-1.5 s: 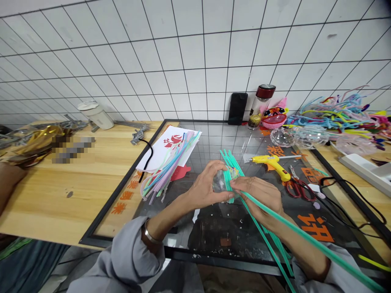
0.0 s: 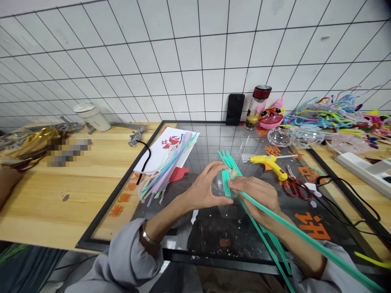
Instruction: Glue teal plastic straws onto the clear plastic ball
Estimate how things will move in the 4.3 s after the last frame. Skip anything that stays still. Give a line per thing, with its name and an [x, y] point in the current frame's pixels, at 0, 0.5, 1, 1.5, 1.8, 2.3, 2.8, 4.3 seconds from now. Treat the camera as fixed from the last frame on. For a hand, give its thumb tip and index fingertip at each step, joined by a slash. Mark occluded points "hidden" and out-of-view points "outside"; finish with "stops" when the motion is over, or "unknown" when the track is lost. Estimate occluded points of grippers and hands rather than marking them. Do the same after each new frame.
long teal straw strip: [299, 233] [294, 234] [292, 235] [293, 235] [293, 234] [293, 235] [283, 236] [206, 139]
left hand: [235, 206]/[231, 170] [234, 206]/[228, 166] [234, 206]/[230, 170] [234, 205]/[232, 169] [234, 205]/[229, 168] [233, 204]/[230, 172] [232, 202]/[230, 171] [223, 178]/[215, 162]
right hand: [240, 191]/[230, 189] [240, 192]/[228, 189] [239, 193]/[228, 189] [238, 192]/[228, 188] [238, 193]/[228, 188] [239, 192]/[229, 189] [238, 192]/[229, 189] [267, 163]/[279, 164]

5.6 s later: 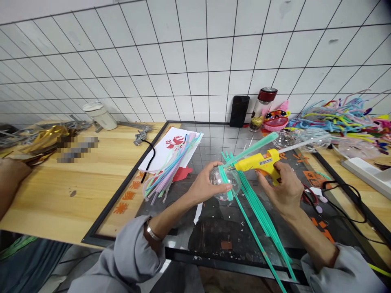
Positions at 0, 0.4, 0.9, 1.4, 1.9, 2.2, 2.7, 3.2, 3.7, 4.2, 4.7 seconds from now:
long teal straw strip: [247, 151] [256, 157] [263, 166] [268, 172] [271, 175] [275, 183] [271, 174] [269, 175] [272, 183] stops

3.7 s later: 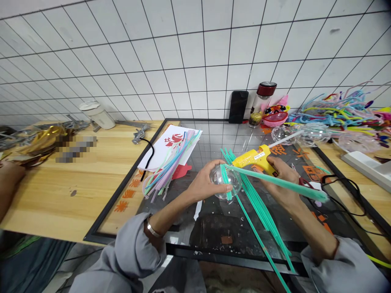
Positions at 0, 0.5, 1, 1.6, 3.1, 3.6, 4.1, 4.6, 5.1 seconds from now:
long teal straw strip: [272, 179] [275, 180] [275, 180] [276, 187] [275, 187] [275, 186] [280, 192] [275, 180] [271, 174]
yellow hot glue gun: [257, 158] [256, 158] [257, 158] [255, 159] [253, 161] [254, 159] [254, 158] [269, 157] [265, 159]
right hand: [255, 168]/[262, 162] [255, 168]/[262, 162] [255, 167]/[261, 161] [254, 168]/[259, 162] [252, 171]/[256, 165] [253, 169]/[258, 163] [254, 169]/[259, 163] [267, 162]/[273, 162] [262, 162]/[273, 162]

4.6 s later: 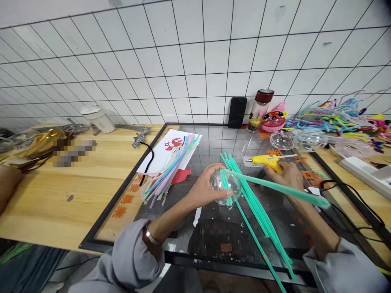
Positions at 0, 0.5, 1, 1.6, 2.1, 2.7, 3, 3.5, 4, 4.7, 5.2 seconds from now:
long teal straw strip: [274, 186] [270, 179] [265, 222] [291, 224] [291, 224] [293, 215] [293, 215] [291, 219] [288, 228] [224, 146] [209, 138]
left hand: [231, 194]/[225, 170] [231, 194]/[226, 170] [233, 195]/[227, 169] [232, 196]/[227, 171] [232, 196]/[228, 168] [233, 196]/[230, 171] [233, 196]/[232, 175] [234, 200]/[232, 174] [233, 213]/[232, 174] [231, 195]/[225, 170] [226, 183]/[223, 168]
right hand: [266, 167]/[272, 167] [261, 167]/[272, 167] [240, 183]/[230, 178] [241, 192]/[232, 191] [241, 194]/[232, 192] [244, 193]/[234, 190] [244, 192]/[233, 190] [242, 192]/[233, 191] [240, 191]/[234, 190] [242, 184]/[241, 174] [228, 198]/[236, 166]

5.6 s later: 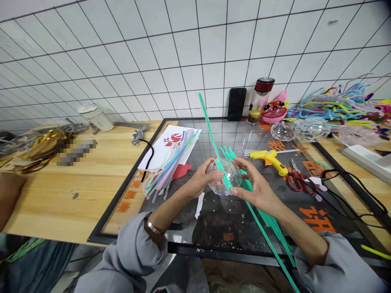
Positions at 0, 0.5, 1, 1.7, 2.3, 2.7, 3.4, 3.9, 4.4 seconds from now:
clear plastic ball: [224, 177] [223, 175] [224, 176] [225, 177] [227, 182] stops
long teal straw strip: [210, 132] [208, 129] [225, 135] [231, 138] [239, 147] [243, 148] [242, 143] [241, 149] [242, 149]
yellow hot glue gun: [269, 158] [269, 158] [265, 156] [263, 151] [261, 155] stops
left hand: [224, 173]/[223, 161] [226, 173]/[221, 159] [229, 181]/[223, 160] [231, 185]/[224, 161] [232, 193]/[227, 163] stops
right hand: [230, 189]/[234, 160] [239, 179]/[242, 154] [261, 161]/[275, 159] [260, 159]/[269, 157] [260, 161]/[269, 163] [260, 161]/[268, 161] [259, 162]/[266, 161] [260, 162]/[267, 163] [261, 163]/[268, 164]

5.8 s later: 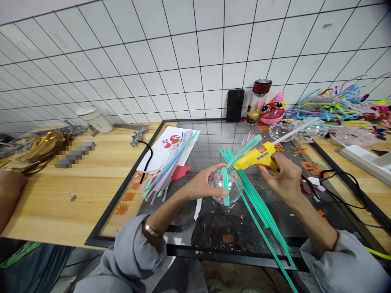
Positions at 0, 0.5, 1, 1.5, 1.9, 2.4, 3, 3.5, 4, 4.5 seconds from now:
long teal straw strip: [243, 151] [243, 155] [244, 154] [246, 157] [244, 154] [253, 166] [253, 167] [250, 165] [247, 164] [270, 197]
yellow hot glue gun: [258, 156] [259, 157] [259, 157] [259, 157] [259, 156] [261, 156] [262, 156] [268, 151] [264, 157] [269, 158]
right hand: [260, 164]/[269, 167] [261, 164]/[269, 168] [261, 164]/[269, 169] [262, 164]/[268, 167] [262, 164]/[268, 167] [265, 163]/[268, 166] [266, 165]/[269, 165] [263, 157]/[274, 165] [262, 160]/[274, 157] [244, 178]/[233, 176]

